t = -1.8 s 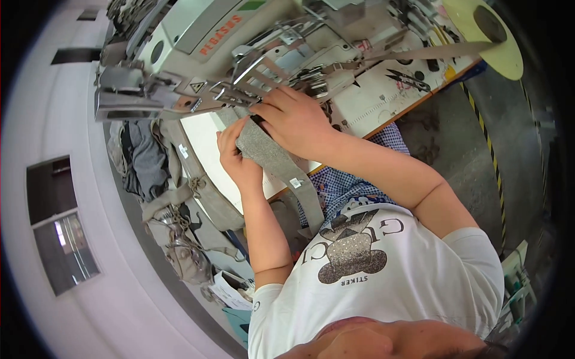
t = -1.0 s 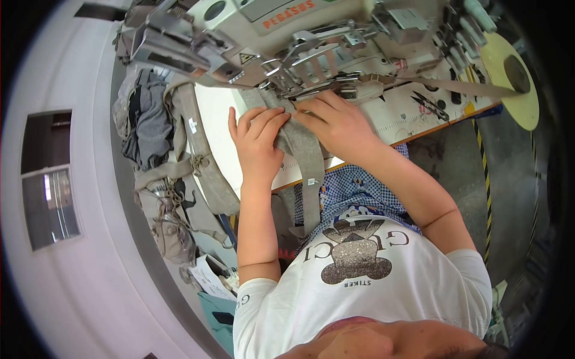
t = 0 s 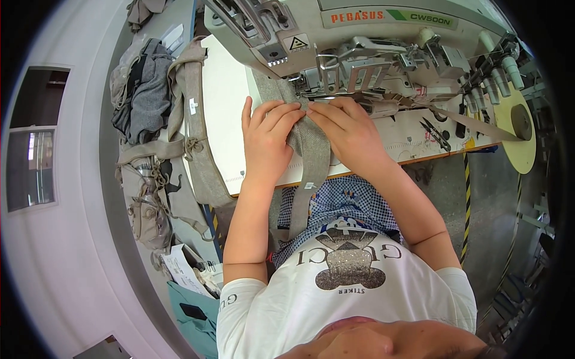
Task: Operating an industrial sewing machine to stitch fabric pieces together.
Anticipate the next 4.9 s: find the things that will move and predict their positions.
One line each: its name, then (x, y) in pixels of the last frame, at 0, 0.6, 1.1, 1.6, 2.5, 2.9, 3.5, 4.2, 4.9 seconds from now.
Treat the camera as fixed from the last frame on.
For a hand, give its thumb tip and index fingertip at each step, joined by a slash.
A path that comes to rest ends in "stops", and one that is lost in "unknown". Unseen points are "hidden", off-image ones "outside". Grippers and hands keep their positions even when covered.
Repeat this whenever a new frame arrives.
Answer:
left hand: (285, 125)/(301, 112) (285, 123)/(300, 109) (284, 124)/(299, 108) (284, 124)/(300, 106) (282, 124)/(298, 102) (283, 124)/(298, 102) (288, 127)/(301, 106) (284, 126)/(300, 104) (286, 127)/(298, 101)

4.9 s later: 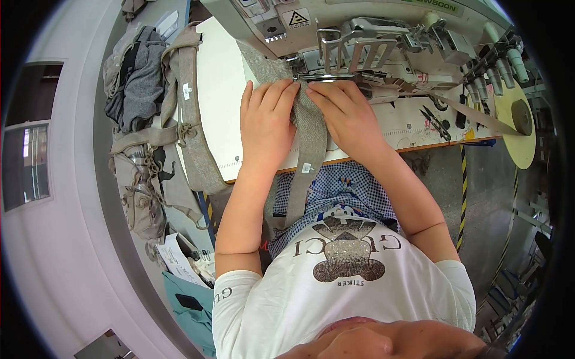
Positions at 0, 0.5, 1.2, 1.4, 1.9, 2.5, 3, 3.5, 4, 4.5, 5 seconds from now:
left hand: (282, 110)/(295, 84) (283, 111)/(298, 90) (280, 115)/(300, 91) (282, 115)/(300, 90) (283, 112)/(296, 88) (282, 112)/(295, 87) (292, 118)/(302, 101) (289, 117)/(300, 99) (287, 117)/(300, 95) (280, 116)/(300, 94) (281, 116)/(301, 89)

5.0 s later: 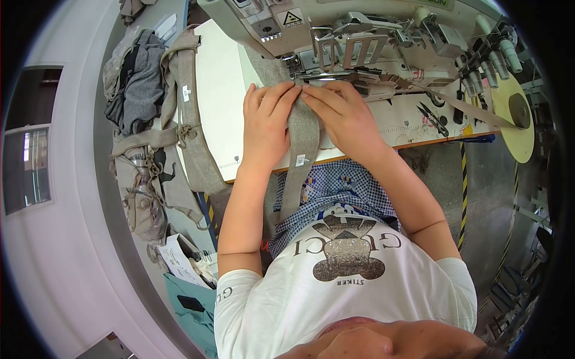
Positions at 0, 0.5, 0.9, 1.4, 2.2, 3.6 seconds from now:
left hand: (279, 115)/(299, 88) (280, 112)/(303, 85) (283, 110)/(303, 84) (288, 106)/(303, 81) stops

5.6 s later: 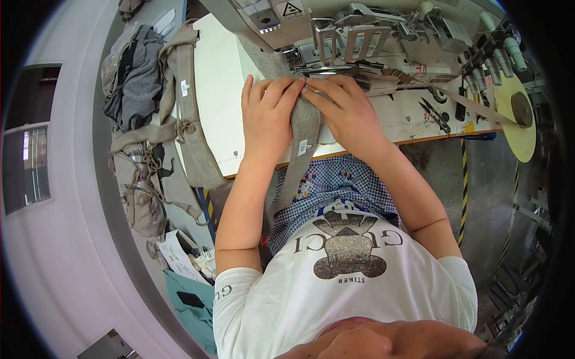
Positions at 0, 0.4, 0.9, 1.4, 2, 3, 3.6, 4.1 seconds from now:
grey knit fabric strip with white label: (305, 115) (306, 114) (307, 114) (308, 113) (307, 113) (305, 113) (304, 112) (309, 104)
left hand: (287, 100)/(301, 80) (288, 100)/(302, 78) (286, 98)/(304, 75) (287, 99)/(301, 78) (289, 100)/(299, 82) (287, 100)/(299, 79) (285, 99)/(295, 81) (302, 98)/(289, 93)

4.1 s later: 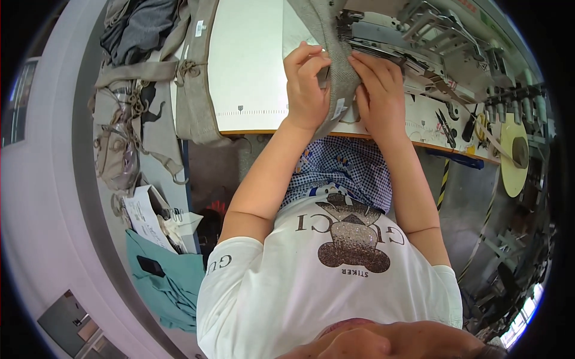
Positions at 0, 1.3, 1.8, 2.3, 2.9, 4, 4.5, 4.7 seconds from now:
grey knit fabric strip with white label: (341, 76) (341, 87) (331, 82) (329, 86) (332, 87) hidden (333, 81) (333, 81)
left hand: (333, 69)/(329, 58) (328, 74)/(345, 59) (315, 74)/(333, 55) stops
right hand: (361, 85)/(348, 57) (356, 89)/(351, 60) (353, 86)/(344, 59) stops

